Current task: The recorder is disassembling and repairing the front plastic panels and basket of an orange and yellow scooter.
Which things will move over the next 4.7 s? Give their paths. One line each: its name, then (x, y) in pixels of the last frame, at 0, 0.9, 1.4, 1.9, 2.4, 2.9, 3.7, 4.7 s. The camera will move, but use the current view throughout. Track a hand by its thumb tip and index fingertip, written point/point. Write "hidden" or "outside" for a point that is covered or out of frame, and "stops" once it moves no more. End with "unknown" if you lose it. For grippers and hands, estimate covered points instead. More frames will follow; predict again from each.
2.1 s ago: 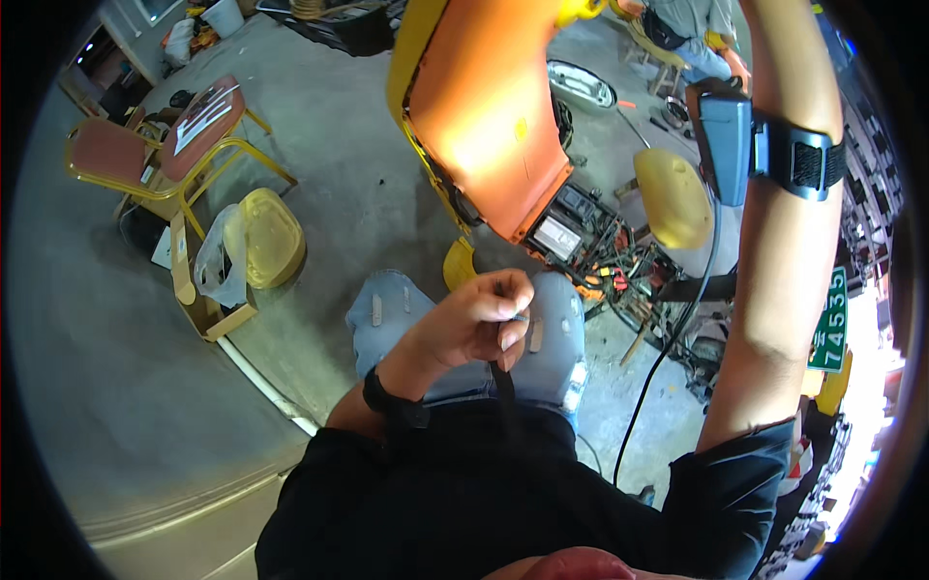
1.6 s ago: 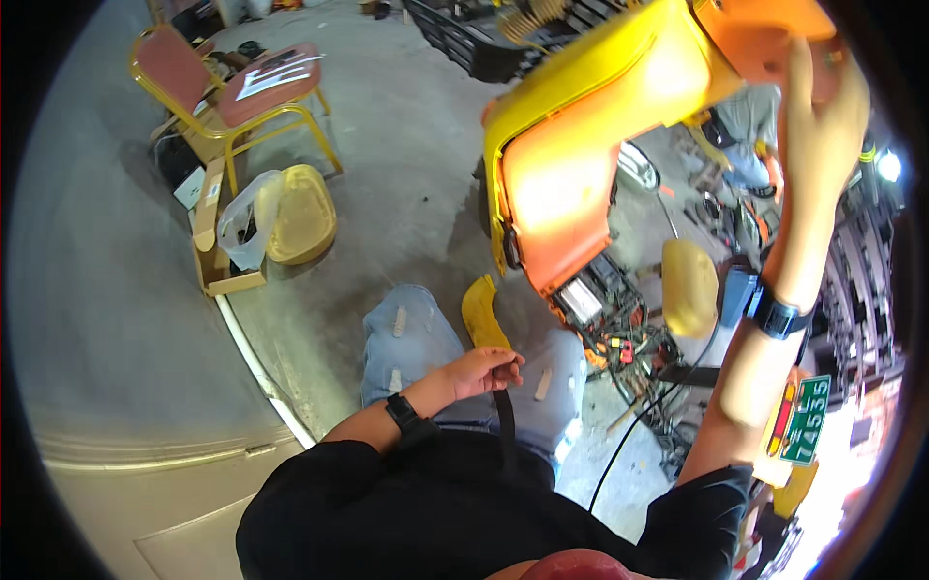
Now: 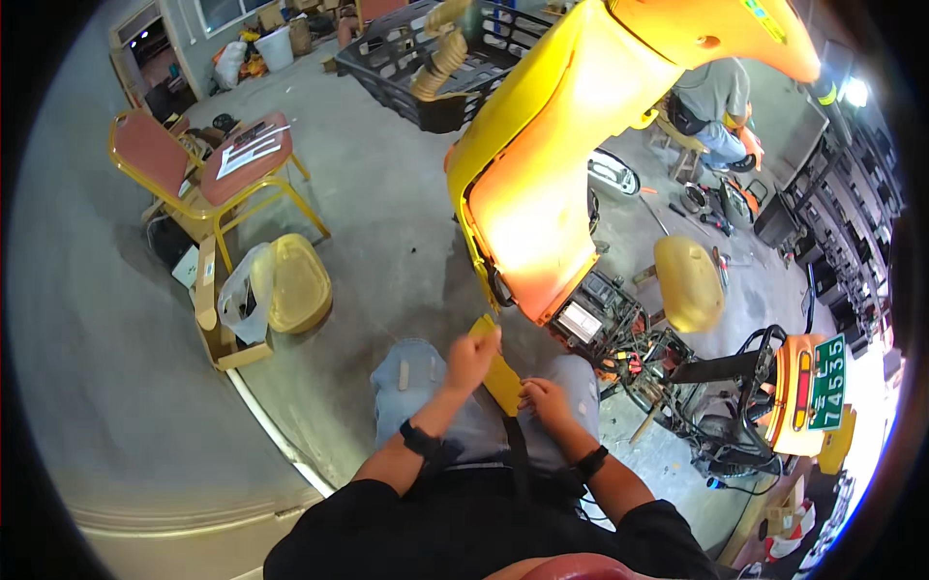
left hand: (500, 335)/(495, 343) (512, 198)/(446, 138) (507, 202)/(448, 145) (515, 203)/(454, 146) (464, 165)/(463, 147) outside (608, 2)/outside (598, 7)/outside
right hand: (527, 383)/(520, 383) (625, 277)/(618, 282) (569, 311)/(564, 312) (713, 156)/(709, 139) unknown

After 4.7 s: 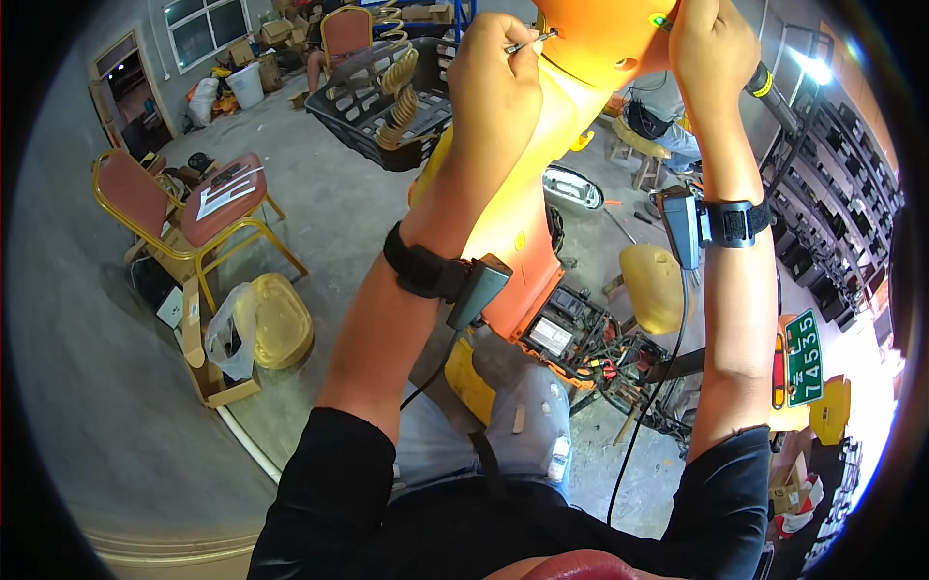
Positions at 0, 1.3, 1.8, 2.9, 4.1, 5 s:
left hand: (529, 45)/(519, 33) (528, 40)/(514, 40) (516, 29)/(501, 29) (521, 30)/(515, 40) (545, 36)/(528, 31) (536, 34)/(524, 29)

